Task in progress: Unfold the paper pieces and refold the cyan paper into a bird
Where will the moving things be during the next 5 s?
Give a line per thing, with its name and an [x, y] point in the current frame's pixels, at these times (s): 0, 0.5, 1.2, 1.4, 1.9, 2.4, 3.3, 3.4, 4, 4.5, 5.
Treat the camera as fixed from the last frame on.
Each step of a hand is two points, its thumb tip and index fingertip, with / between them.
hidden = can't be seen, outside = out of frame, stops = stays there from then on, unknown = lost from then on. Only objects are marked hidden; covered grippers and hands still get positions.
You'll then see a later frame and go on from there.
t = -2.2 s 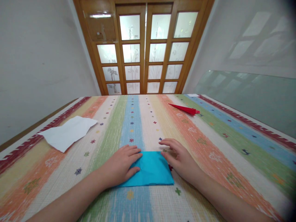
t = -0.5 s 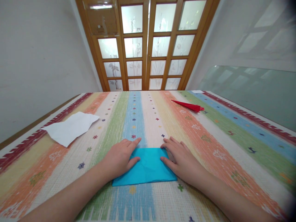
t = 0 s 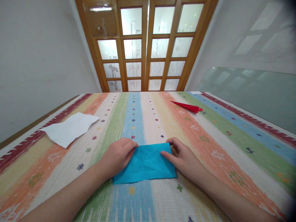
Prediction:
cyan origami paper: [147, 163] [147, 168] [143, 170] [144, 171] [143, 170] [147, 171] [149, 169] [149, 169] [150, 170] [150, 170] [144, 157]
left hand: [134, 150]/[138, 148] [137, 157]/[145, 154] [137, 159]/[144, 151] [137, 160]/[145, 155] [137, 160]/[143, 150] [145, 171]/[149, 168] [145, 170]/[142, 165] [144, 171]/[142, 165] [146, 172]/[148, 172] [146, 176]/[147, 172] [148, 170]/[147, 171]
right hand: [162, 151]/[164, 147] [163, 156]/[165, 157] [160, 186]/[154, 183] [160, 187]/[152, 183] [158, 186]/[155, 187] [159, 180]/[158, 185] [161, 173]/[154, 152] [160, 174]/[153, 150] [163, 173]/[151, 150] [161, 166]/[158, 140] [163, 177]/[154, 158]

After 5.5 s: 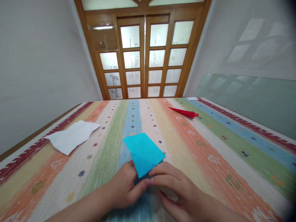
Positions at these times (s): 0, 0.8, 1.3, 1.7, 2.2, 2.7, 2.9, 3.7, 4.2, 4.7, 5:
cyan origami paper: [144, 154] [145, 166] [145, 172] [143, 169] [137, 172] [137, 172] [136, 172] [135, 180] [133, 178] [137, 161] [137, 162]
left hand: [150, 183]/[155, 179] [138, 153]/[140, 162] [141, 158]/[141, 169] [142, 160]/[140, 162] [136, 149]/[134, 157] [136, 150]/[136, 154] [137, 152]/[136, 153] [130, 152]/[136, 153] [129, 150]/[135, 146] [129, 151]/[134, 144] [131, 153]/[139, 149]
right hand: [166, 195]/[149, 186] [173, 140]/[162, 140] [158, 159]/[151, 149] [154, 161]/[153, 160] [158, 166]/[148, 159] [161, 167]/[149, 165] [160, 167]/[148, 164] [148, 182]/[145, 174] [147, 178]/[141, 169] [149, 165]/[144, 156] [150, 165]/[143, 156]

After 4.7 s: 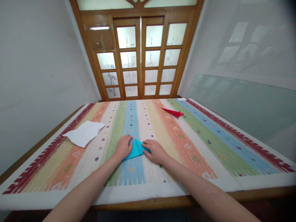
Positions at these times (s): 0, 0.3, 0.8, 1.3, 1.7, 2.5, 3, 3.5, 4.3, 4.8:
cyan origami paper: [136, 150] [136, 150] [141, 149] [141, 149] [141, 149] [143, 147] [143, 147] [143, 142] [144, 145] [144, 147]
left hand: [130, 144]/[133, 138] [131, 145]/[137, 141] [135, 148]/[139, 146] [140, 151]/[138, 147] [139, 156]/[140, 147] [142, 154]/[143, 151] [138, 150]/[143, 146] [136, 144]/[140, 142] [137, 145]/[141, 140] [135, 145]/[141, 139]
right hand: [144, 152]/[140, 146] [145, 151]/[140, 146] [146, 149]/[142, 142] [146, 147]/[142, 146] [145, 147]/[142, 144] [149, 142]/[146, 141] [153, 135]/[149, 135] [157, 130]/[154, 128] [147, 137]/[140, 138] [146, 138]/[138, 140]

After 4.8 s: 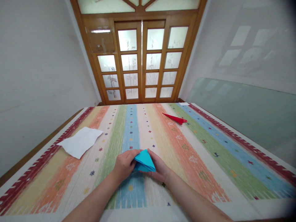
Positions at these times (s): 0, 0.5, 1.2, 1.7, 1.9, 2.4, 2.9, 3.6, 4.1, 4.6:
cyan origami paper: [144, 161] [136, 162] [141, 158] [143, 163] [143, 163] [142, 152] [140, 161] [143, 157] [140, 157] [141, 154]
left hand: [135, 158]/[141, 152] [132, 155]/[135, 147] [132, 146]/[134, 143] [136, 151]/[137, 149] [139, 156]/[138, 151] [134, 149]/[132, 154] [137, 154]/[138, 156] [133, 148]/[133, 144] [134, 151]/[134, 147] [134, 151]/[135, 150]
right hand: [146, 150]/[138, 152] [143, 153]/[138, 155] [146, 150]/[146, 151] [145, 153]/[147, 152] [144, 153]/[145, 152] [148, 149]/[148, 149] [145, 153]/[146, 153] [147, 151]/[146, 149] [147, 150]/[147, 144] [146, 153]/[148, 143]

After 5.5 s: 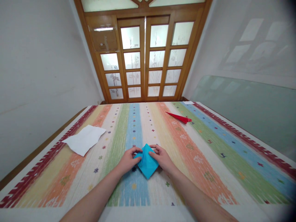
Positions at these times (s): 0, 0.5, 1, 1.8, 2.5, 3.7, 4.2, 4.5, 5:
left hand: [142, 158]/[143, 152] [143, 160]/[144, 154] [142, 163]/[146, 155] [145, 171]/[145, 150] [143, 170]/[141, 162] [144, 167]/[142, 167] [142, 159]/[142, 159] [142, 155]/[143, 156] [144, 162]/[144, 152]
right hand: [148, 152]/[149, 148] [147, 154]/[146, 148] [149, 159]/[145, 149] [150, 160]/[145, 154] [149, 161]/[143, 158] [148, 160]/[143, 158] [148, 160]/[144, 157] [148, 161]/[143, 159] [149, 163]/[143, 159]

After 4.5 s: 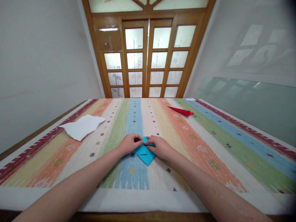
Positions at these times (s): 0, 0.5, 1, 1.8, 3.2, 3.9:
left hand: [142, 142]/[143, 143] [144, 148]/[145, 139] [144, 160]/[146, 145] [143, 162]/[146, 148] [146, 156]/[151, 147] [145, 155]/[147, 145]
right hand: [148, 147]/[143, 146] [149, 150]/[143, 146] [153, 149]/[147, 142] [158, 149]/[158, 150] [154, 158]/[153, 162] [157, 154]/[157, 157]

